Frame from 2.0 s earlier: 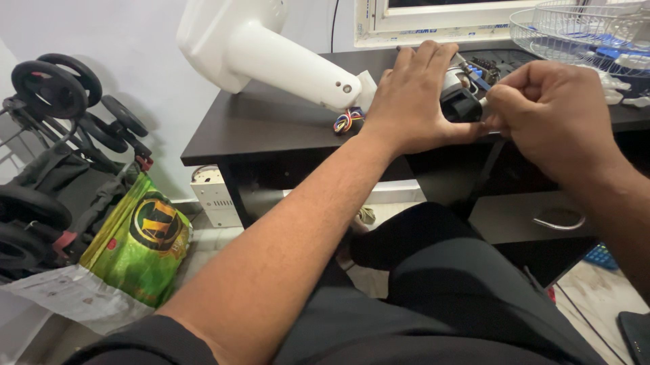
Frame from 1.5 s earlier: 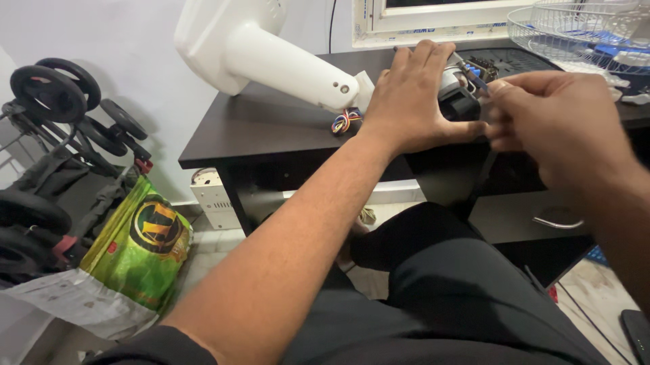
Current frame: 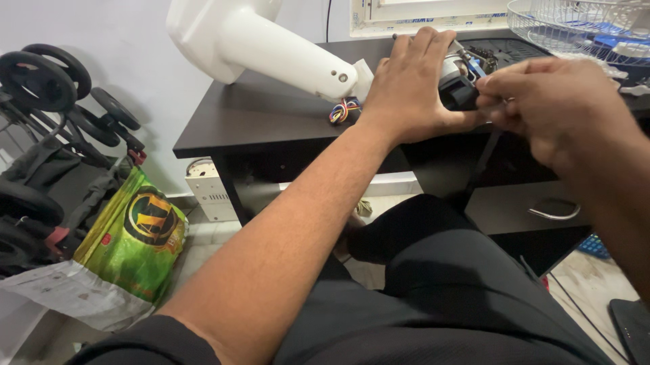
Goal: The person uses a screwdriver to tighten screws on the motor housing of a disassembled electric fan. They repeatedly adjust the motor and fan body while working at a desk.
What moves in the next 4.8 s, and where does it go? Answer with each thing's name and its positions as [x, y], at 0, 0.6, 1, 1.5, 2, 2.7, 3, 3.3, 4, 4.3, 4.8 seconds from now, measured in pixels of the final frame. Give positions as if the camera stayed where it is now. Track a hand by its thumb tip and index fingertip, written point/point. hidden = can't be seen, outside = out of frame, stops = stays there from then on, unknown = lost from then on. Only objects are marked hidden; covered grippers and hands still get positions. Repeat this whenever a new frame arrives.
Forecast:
right hand: [490, 85]/[497, 91] [486, 78]/[478, 75] [483, 71]/[478, 80] [483, 76]/[489, 76] [487, 73]/[496, 80] [488, 73]/[496, 74] [493, 71]/[500, 73] [493, 71]/[500, 73] [501, 51]/[505, 65] [486, 59]/[481, 76] [494, 52]/[477, 57]

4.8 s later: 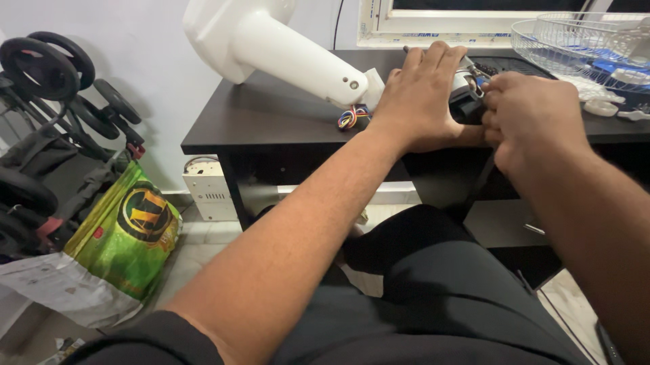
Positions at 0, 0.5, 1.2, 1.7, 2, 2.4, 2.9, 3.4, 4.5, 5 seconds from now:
left hand: [490, 142]/[456, 46] [488, 138]/[458, 47] [484, 126]/[451, 57] [484, 124]/[450, 54] [485, 125]/[451, 55] stops
right hand: [498, 71]/[482, 75] [492, 76]/[498, 84] [496, 78]/[495, 78] [498, 75]/[497, 73] [498, 77]/[498, 76] [496, 75]/[496, 74] [500, 79]/[500, 82] [499, 78]/[502, 79] [494, 72]/[502, 71] [499, 71]/[507, 65]

